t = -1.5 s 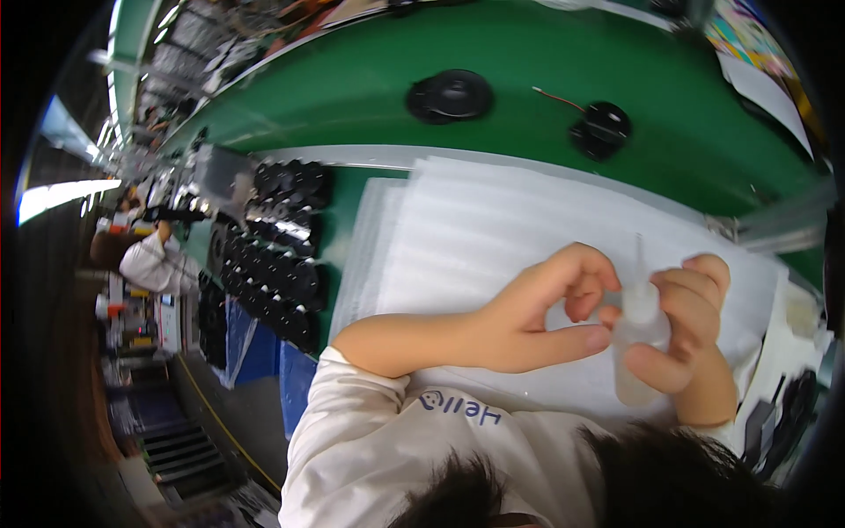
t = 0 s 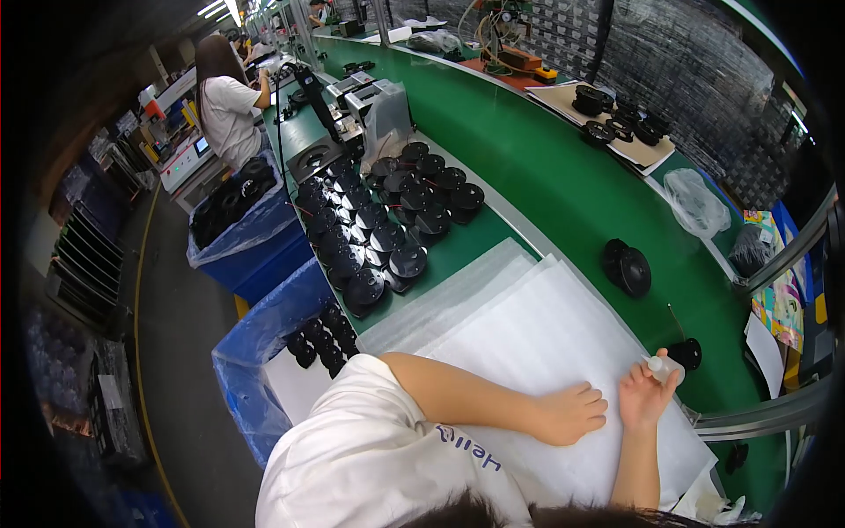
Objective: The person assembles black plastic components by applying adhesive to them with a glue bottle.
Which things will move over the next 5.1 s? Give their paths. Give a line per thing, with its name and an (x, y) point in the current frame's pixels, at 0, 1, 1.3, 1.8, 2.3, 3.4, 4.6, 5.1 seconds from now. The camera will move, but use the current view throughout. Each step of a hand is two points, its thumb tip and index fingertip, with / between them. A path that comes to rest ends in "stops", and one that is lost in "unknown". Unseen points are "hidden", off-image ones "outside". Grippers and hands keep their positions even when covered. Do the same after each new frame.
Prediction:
translucent glue bottle: (665, 370) (665, 369) (665, 368) (666, 366) (665, 368) (693, 402) (666, 429) (669, 428)
black plastic geared component with wire: (407, 261) (407, 261) (407, 261) (407, 261) hidden (610, 321) (603, 381) (605, 385)
left hand: (579, 432)/(595, 422) (575, 434)/(592, 426) (577, 432)/(594, 424) (570, 431)/(582, 422) (449, 283)/(436, 257) (581, 349)/(599, 285) (569, 402)/(595, 396) (574, 406)/(595, 407)

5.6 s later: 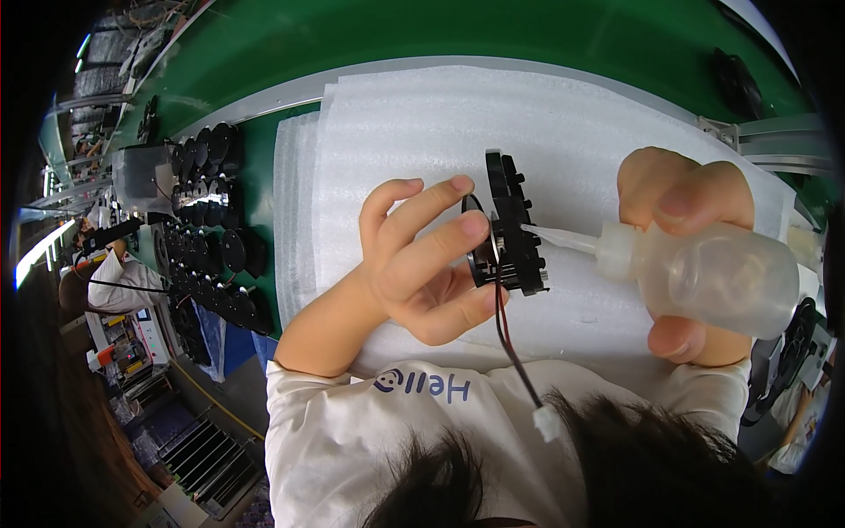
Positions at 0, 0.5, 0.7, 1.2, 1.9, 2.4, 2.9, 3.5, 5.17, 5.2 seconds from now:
translucent glue bottle: (708, 276) (706, 280) (700, 287) (695, 296) (684, 316) (651, 362) (626, 360) (625, 363) (628, 343) (629, 342)
black plastic geared component with wire: (506, 227) (504, 227) (498, 219) (497, 210) (496, 208) (486, 202) (482, 209) (477, 216) (442, 189) (440, 189)
left hand: (507, 269)/(504, 282) (500, 263)/(499, 287) (491, 260)/(496, 278) (485, 257)/(481, 251) (483, 253)/(485, 257) (489, 238)/(470, 228) (494, 261)/(452, 191) (496, 281)/(439, 172) (396, 212)/(421, 161) (395, 211)/(421, 160)
right hand: (631, 382)/(660, 247) (632, 379)/(664, 226) (627, 385)/(658, 231) (607, 378)/(645, 250) (598, 382)/(641, 281) (571, 381)/(613, 326) (560, 374)/(596, 342) (562, 381)/(604, 357) (561, 350)/(593, 313) (561, 348)/(594, 308)

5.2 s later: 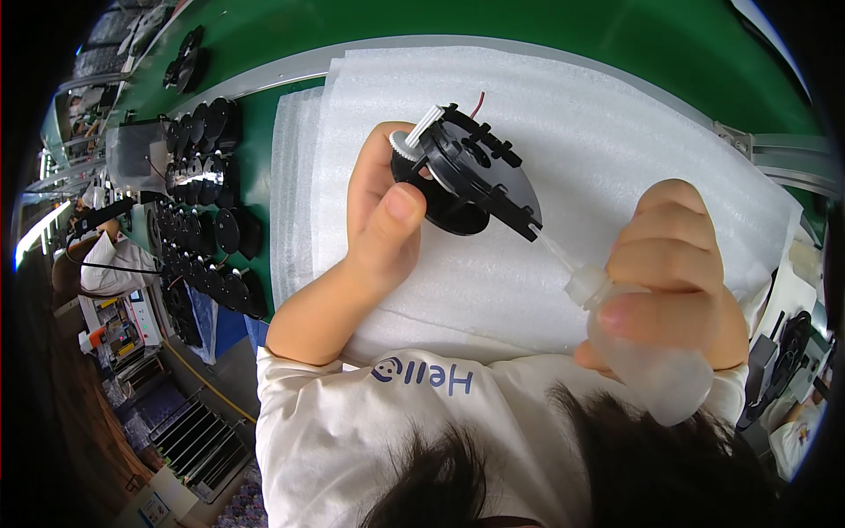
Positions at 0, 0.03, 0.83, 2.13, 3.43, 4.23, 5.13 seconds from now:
translucent glue bottle: (647, 351) (648, 351) (639, 142) (631, 105) (693, 383) (683, 396) (654, 404)
black plastic geared component with wire: (458, 172) (457, 172) (447, 53) (775, 104) stops
black plastic geared component with wire: (236, 231) (236, 231) (236, 231) (235, 242) (515, 226) (516, 223) (498, 207)
left hand: (410, 193)/(434, 140) (408, 193)/(435, 139) (447, 71)/(395, 34) (247, 204)/(228, 235) (501, 238)/(534, 311) (498, 238)/(532, 309) (491, 249)/(494, 255)
right hand: (574, 353)/(618, 319) (575, 351)/(619, 313) (669, 109)/(604, 127) (663, 82)/(604, 91) (599, 421)/(685, 345) (592, 410)/(669, 351) (573, 411)/(638, 381)

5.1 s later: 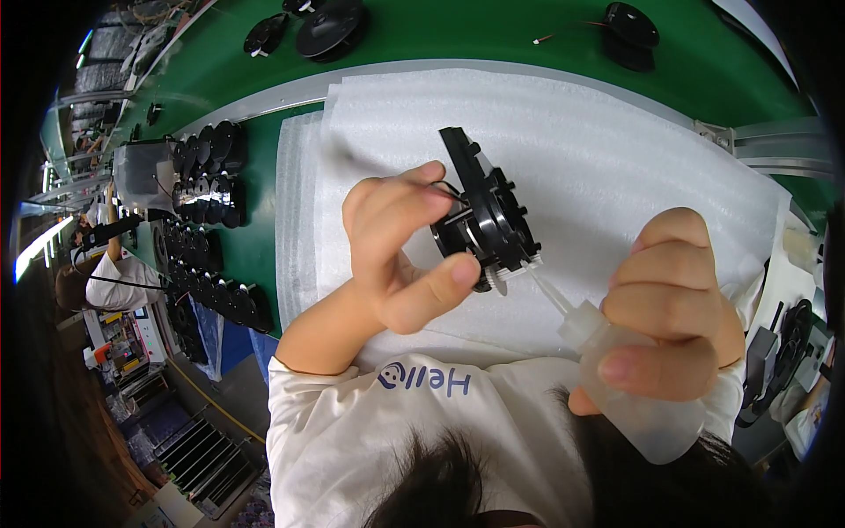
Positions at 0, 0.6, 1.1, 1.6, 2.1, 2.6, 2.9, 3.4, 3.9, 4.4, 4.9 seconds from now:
translucent glue bottle: (639, 387) (631, 380) (625, 375) (639, 370) (609, 139) (614, 154) (625, 125) (620, 124) (615, 119) (621, 109) (617, 90)
black plastic geared component with wire: (485, 218) (485, 223) (467, 205) (460, 197) (443, 139) (644, 14) (755, 104) stops
black plastic geared component with wire: (265, 36) (265, 36) (265, 36) (265, 36) (265, 36) (265, 36) (265, 36) (265, 36) outside outside outside
black plastic geared component with wire: (302, 4) (302, 4) (302, 4) (302, 4) (302, 4) (302, 4) (302, 4) (302, 4) (302, 4) (302, 4) outside
left hand: (482, 257)/(480, 259) (494, 272)/(445, 178) (477, 262)/(433, 164) (460, 246)/(426, 159) (416, 177)/(391, 123) (642, 42)/(590, 3) outside outside outside outside outside
right hand: (564, 400)/(618, 363) (559, 389)/(607, 358) (563, 380)/(608, 349) (567, 384)/(617, 331) (648, 107)/(574, 156) (651, 127)/(593, 200) (659, 105)/(604, 163) (657, 104)/(606, 154) (641, 103)/(592, 149) (646, 90)/(595, 137) (648, 71)/(590, 85)

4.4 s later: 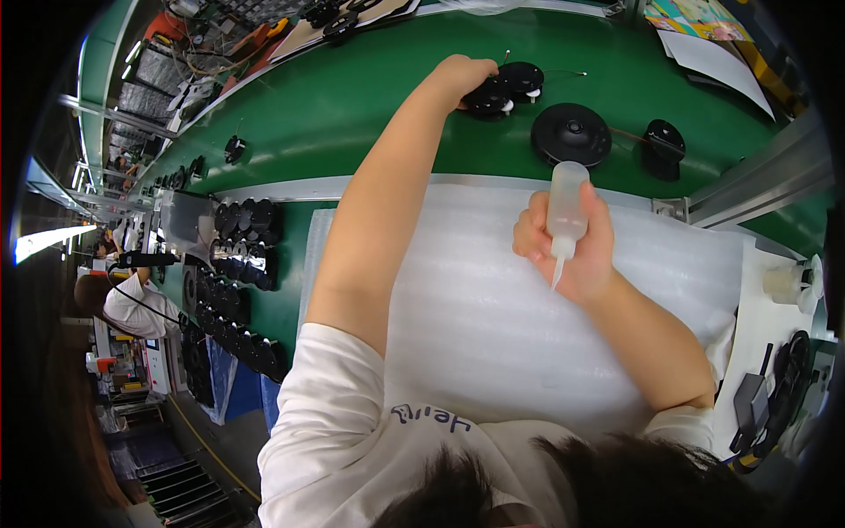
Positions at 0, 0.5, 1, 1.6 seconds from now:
translucent glue bottle: (568, 207) (573, 188) (586, 189) (591, 186)
black plastic geared component with wire: (486, 96) (527, 111) (320, 196) (294, 322)
black plastic geared component with wire: (522, 81) (545, 82) (362, 116) (275, 296)
left hand: (500, 72)/(485, 82) (541, 84)/(531, 89) (363, 132)/(367, 135) (288, 308)/(293, 306)
right hand: (589, 186)/(548, 233) (600, 165)/(550, 188) (611, 162)/(565, 186) (607, 158)/(568, 181)

